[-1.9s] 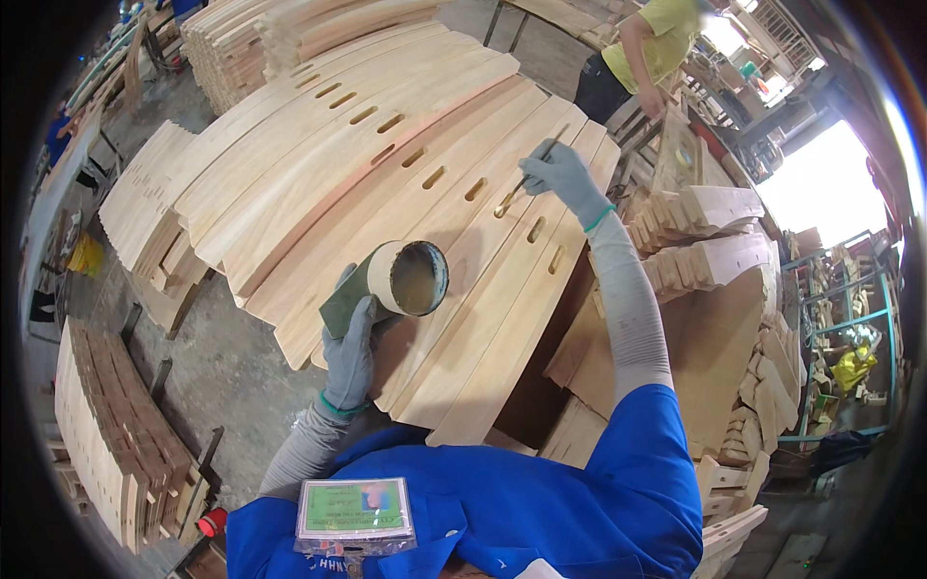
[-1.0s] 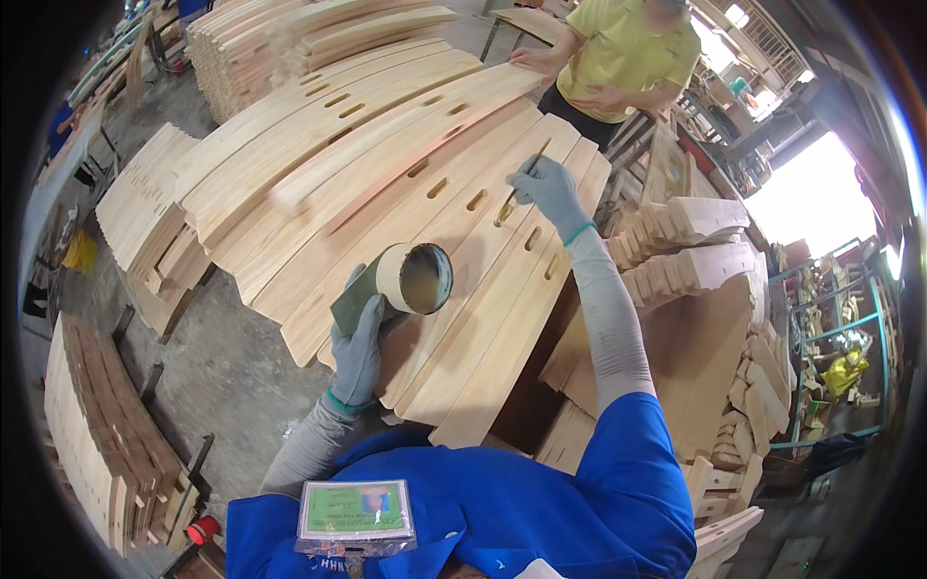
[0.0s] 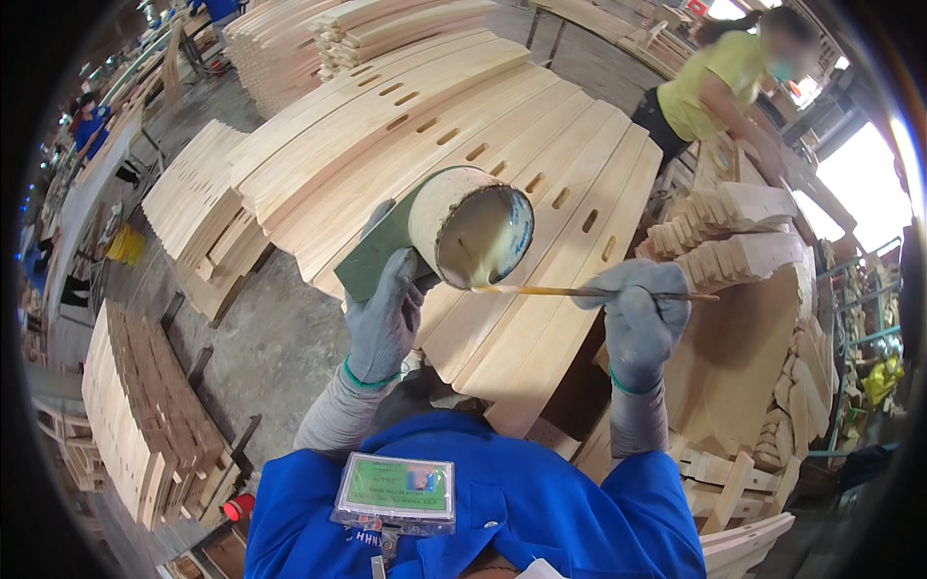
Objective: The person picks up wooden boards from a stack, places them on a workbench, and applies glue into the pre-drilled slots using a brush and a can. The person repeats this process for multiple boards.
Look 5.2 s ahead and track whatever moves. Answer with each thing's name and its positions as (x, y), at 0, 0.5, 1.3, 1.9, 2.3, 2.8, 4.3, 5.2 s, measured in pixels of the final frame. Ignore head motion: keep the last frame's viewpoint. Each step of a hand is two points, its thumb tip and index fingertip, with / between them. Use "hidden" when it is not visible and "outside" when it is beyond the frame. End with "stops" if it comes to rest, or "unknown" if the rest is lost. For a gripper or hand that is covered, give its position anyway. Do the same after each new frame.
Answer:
glue can with green pad: (466, 227) (456, 209) (444, 238) (439, 239) (438, 227) (452, 217) (433, 231) (428, 225)
thin glue brush: (594, 292) (562, 299) (569, 143) (542, 153) (585, 146) (583, 226) (524, 136) (533, 135)
left hand: (397, 271)/(402, 248) (408, 253)/(388, 210) (412, 262)/(401, 237) (408, 262)/(395, 238) (405, 255)/(394, 229) (391, 252)/(383, 218) (401, 255)/(388, 232) (398, 251)/(386, 227)
right hand: (612, 284)/(620, 279) (580, 298)/(580, 299) (556, 134)/(563, 140) (531, 154)/(541, 157) (582, 139)/(583, 139) (598, 229)/(615, 224) (515, 122)/(525, 129) (529, 123)/(534, 123)

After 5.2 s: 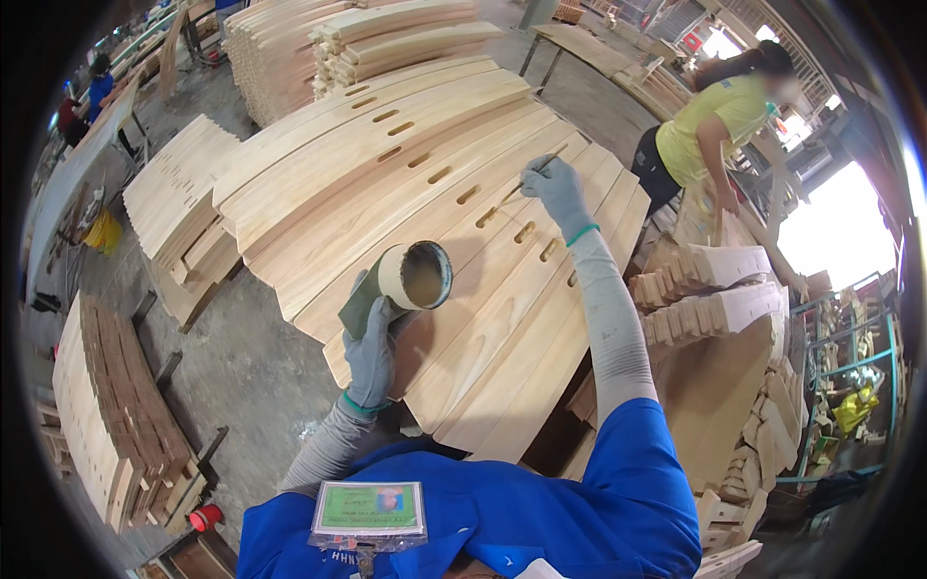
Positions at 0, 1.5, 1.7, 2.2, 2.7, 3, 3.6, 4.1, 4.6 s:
glue can with green pad: (411, 276) (387, 234) (392, 265) (396, 270) (399, 270) (398, 268) (410, 269) (371, 268) (350, 200)
thin glue brush: (523, 184) (501, 284) (532, 179) (488, 164) (491, 157) (494, 160) (554, 293) (518, 341) (445, 290)
left hand: (380, 303)/(368, 275) (354, 279)/(331, 244) (360, 293)/(347, 265) (369, 298)/(355, 271) (368, 295)/(357, 273) (365, 294)/(355, 269) (340, 300)/(335, 255) (311, 331)/(321, 296) (312, 253)/(284, 216)
right hand: (520, 172)/(524, 171) (528, 295)/(538, 293) (539, 166)/(542, 169) (483, 146)/(494, 152) (474, 156)/(487, 159) (487, 148)/(494, 150) (542, 293)/(553, 283) (547, 334)/(548, 328) (471, 290)/(464, 284)

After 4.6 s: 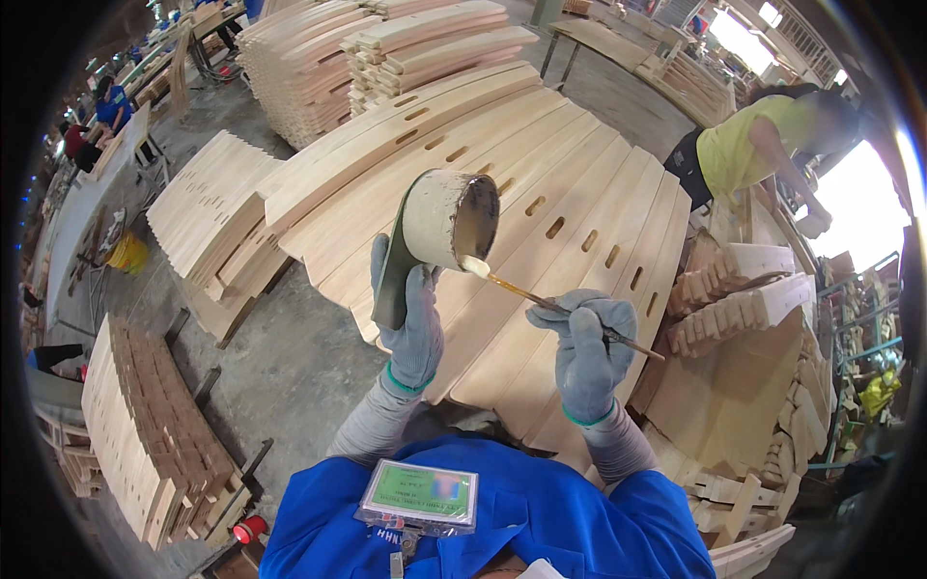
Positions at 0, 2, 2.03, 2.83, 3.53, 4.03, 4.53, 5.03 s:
glue can with green pad: (449, 220) (412, 221) (412, 223) (391, 208) (403, 231) (401, 232) (400, 233) (382, 210)
thin glue brush: (562, 310) (518, 217) (518, 226) (484, 282) (511, 131) (505, 135) (487, 145) (506, 138)
left hand: (413, 275)/(375, 237) (363, 260)/(353, 229) (360, 259)/(349, 228) (346, 270)/(339, 243) (369, 256)/(366, 237) (367, 257)/(366, 237) (367, 258)/(365, 239) (345, 243)/(343, 222)
right hand: (585, 309)/(581, 304) (516, 211)/(526, 204) (509, 223)/(520, 216) (492, 296)/(514, 284) (509, 118)/(514, 125) (493, 132)/(503, 137) (476, 144)/(488, 150) (510, 135)/(516, 131)

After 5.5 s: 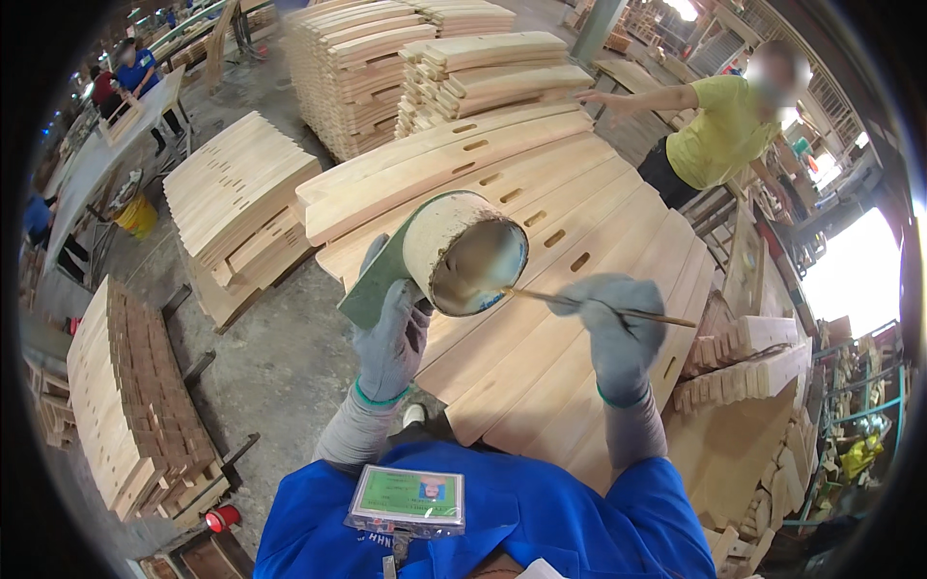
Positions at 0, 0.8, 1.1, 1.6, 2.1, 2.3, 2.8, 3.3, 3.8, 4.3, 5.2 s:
glue can with green pad: (462, 253) (430, 214) (439, 237) (448, 247) (446, 250) (450, 251) (442, 240) (496, 241) (506, 247) (429, 179) (423, 217)
thin glue brush: (594, 305) (526, 295) (553, 186) (543, 170) (532, 169) (534, 171) (572, 180) (599, 346) (612, 375) (513, 231) (516, 151)
left hand: (397, 302)/(403, 279) (402, 266)/(371, 235) (407, 269)/(401, 246) (411, 267)/(412, 249) (411, 268)/(413, 252) (413, 271)/(415, 254) (408, 264)/(407, 240) (442, 296)/(410, 242) (439, 304)/(417, 247) (390, 212)/(374, 184) (390, 230)/(394, 217)
right hand: (593, 304)/(608, 300) (550, 302)/(548, 291) (574, 186)/(573, 186) (537, 159)/(543, 166) (523, 167)/(532, 172) (523, 164)/(530, 167) (568, 177)/(575, 178) (586, 352)/(606, 347) (619, 386)/(645, 386) (544, 247)/(552, 244) (512, 145)/(522, 151)

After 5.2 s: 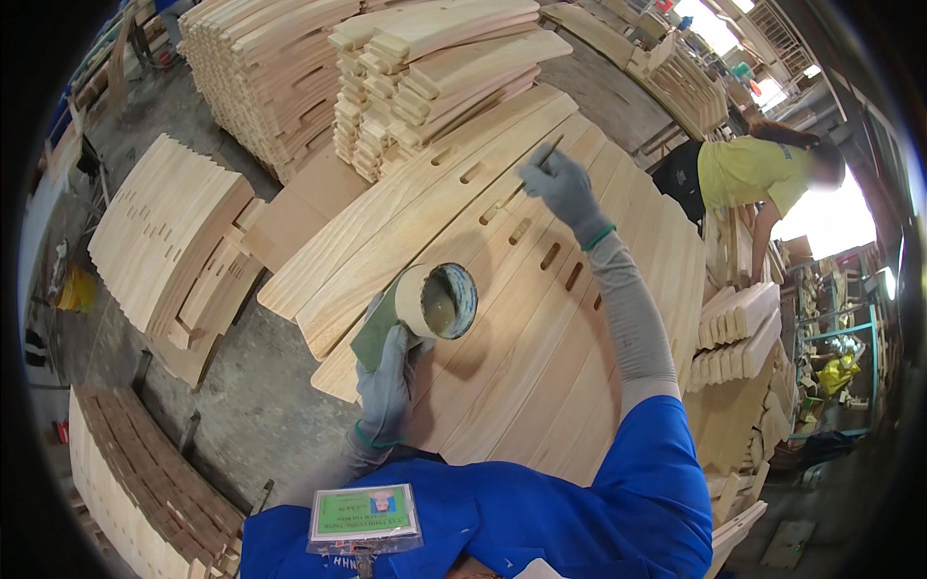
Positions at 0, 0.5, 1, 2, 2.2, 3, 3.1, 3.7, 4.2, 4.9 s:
glue can with green pad: (433, 301) (435, 304) (407, 278) (397, 247) (398, 234) (410, 278) (409, 279) (410, 279) (390, 260) (362, 235)
thin glue brush: (527, 178) (517, 186) (570, 178) (535, 375) (524, 359) (512, 138) (502, 140) (504, 139) (550, 140) (484, 396)
left hand: (399, 334)/(391, 302) (398, 336)/(390, 306) (366, 323)/(363, 285) (330, 318)/(328, 278) (341, 304)/(342, 267) (371, 310)/(376, 288) (372, 310)/(377, 290) (373, 310)/(378, 292) (348, 300)/(352, 278) (317, 306)/(312, 278)
right hand: (521, 171)/(533, 175) (505, 188)/(520, 192) (567, 170)/(569, 169) (544, 405)/(577, 407) (537, 381)/(567, 377) (510, 117)/(518, 126) (499, 123)/(509, 131) (493, 135)/(507, 141) (546, 130)/(548, 127) (493, 424)/(513, 432)

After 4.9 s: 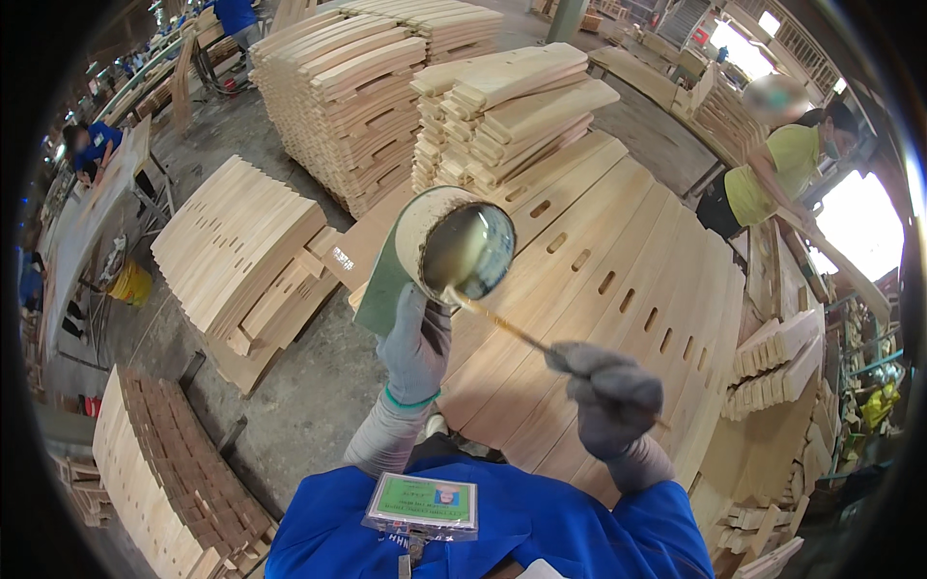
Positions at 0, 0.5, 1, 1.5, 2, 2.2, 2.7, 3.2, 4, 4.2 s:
glue can with green pad: (453, 246) (443, 231) (476, 285) (475, 288) (473, 287) (480, 287) (472, 286) (616, 364) (728, 433) (727, 427)
thin glue brush: (553, 356) (528, 339) (553, 162) (537, 157) (520, 163) (547, 159) (619, 261) (737, 441) (769, 487) (742, 512)
left hand: (412, 301)/(410, 278) (409, 290)/(408, 264) (447, 313)/(451, 299) (446, 314)/(448, 302) (445, 314)/(452, 307) (450, 312)/(457, 306) (450, 323)/(450, 303) (575, 383)/(584, 363) (699, 465)/(704, 454) (698, 462)/(700, 451)
right hand: (559, 383)/(576, 382) (530, 354)/(557, 352) (558, 145)/(562, 148) (526, 154)/(534, 156) (514, 159)/(524, 162) (540, 152)/(545, 153) (605, 256)/(614, 259) (731, 439)/(738, 440) (762, 487)/(770, 486) (735, 518)/(748, 516)

